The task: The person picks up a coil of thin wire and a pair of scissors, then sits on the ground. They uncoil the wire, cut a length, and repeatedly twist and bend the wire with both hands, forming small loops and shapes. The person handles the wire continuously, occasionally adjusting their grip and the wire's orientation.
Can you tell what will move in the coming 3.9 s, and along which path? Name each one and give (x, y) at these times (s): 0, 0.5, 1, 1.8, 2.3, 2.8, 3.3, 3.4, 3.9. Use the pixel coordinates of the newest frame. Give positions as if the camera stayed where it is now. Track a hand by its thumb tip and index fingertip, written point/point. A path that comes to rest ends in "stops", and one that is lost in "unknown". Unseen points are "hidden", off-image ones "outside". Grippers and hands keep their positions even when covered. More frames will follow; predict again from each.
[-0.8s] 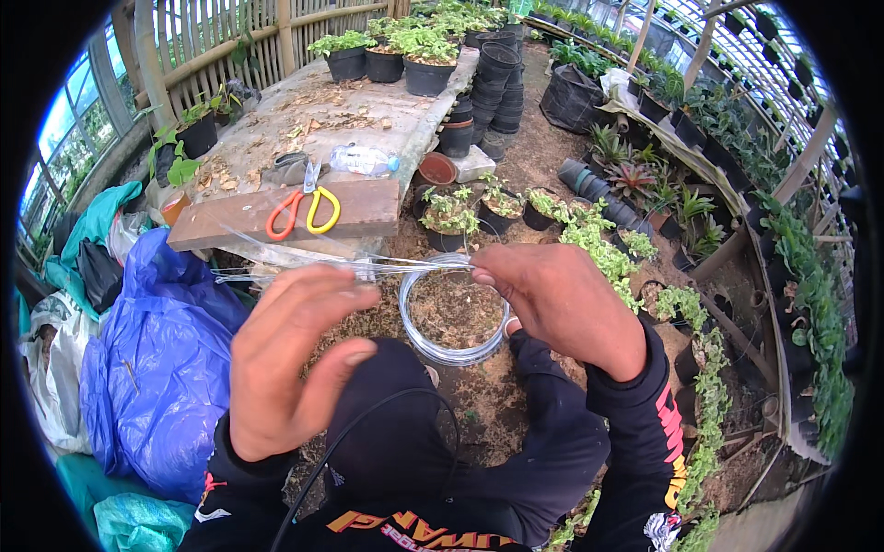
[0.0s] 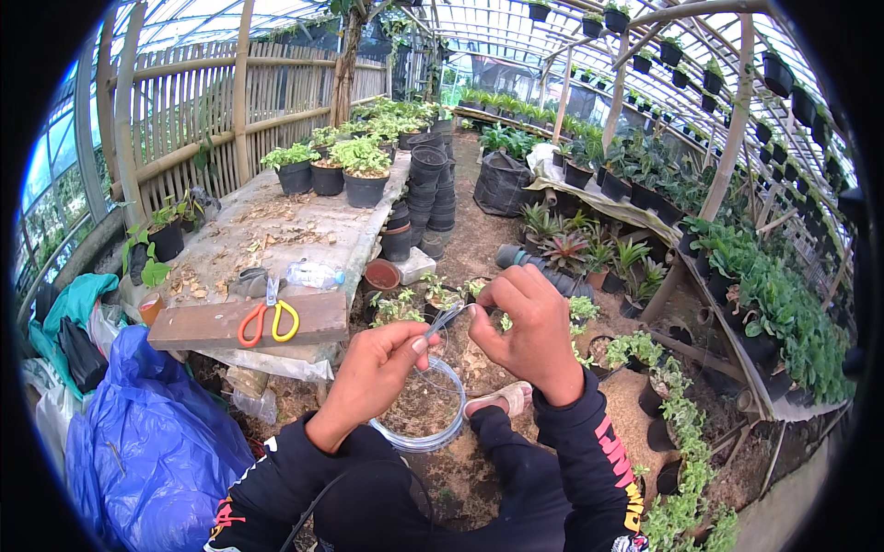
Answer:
bundle of thin wire strands: (442, 322) (461, 304) (454, 307) (260, 425) (418, 365) (470, 305) stops
left hand: (423, 342)/(436, 340) (446, 323)/(461, 319) (444, 325)/(462, 320) (156, 393)/(162, 379) (410, 376)/(422, 362) (450, 328)/(466, 323) (452, 320)/(468, 319) (451, 321)/(468, 321) (460, 323)/(477, 331)
right hand: (483, 311)/(492, 304) (481, 299)/(461, 279) (462, 294)/(453, 282) (373, 433)/(361, 425) (437, 361)/(444, 353) (499, 289)/(511, 291) (479, 293)/(465, 281) (475, 292)/(464, 282) (476, 279)/(463, 277)

